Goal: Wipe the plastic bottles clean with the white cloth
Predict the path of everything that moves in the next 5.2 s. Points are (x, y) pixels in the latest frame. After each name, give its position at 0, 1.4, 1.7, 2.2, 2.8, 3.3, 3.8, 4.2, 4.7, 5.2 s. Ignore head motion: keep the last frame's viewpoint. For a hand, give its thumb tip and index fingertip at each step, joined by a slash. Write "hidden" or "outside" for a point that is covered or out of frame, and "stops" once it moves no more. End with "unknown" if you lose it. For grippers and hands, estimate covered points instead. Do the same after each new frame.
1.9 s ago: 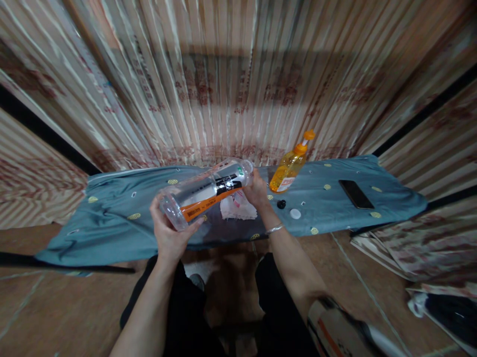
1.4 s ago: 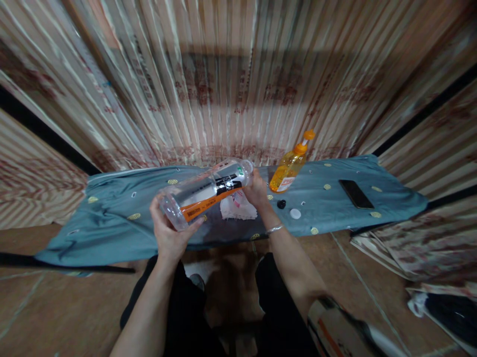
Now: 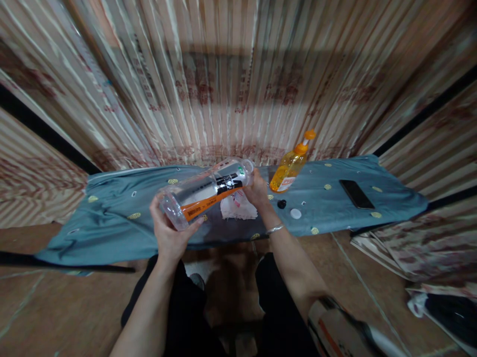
left hand: (204, 215)/(165, 194) (204, 216)/(164, 194) (203, 216)/(165, 194) (201, 214)/(164, 194) (201, 215)/(163, 195) (202, 215)/(171, 200) (202, 214)/(171, 202) (202, 215)/(171, 201) stops

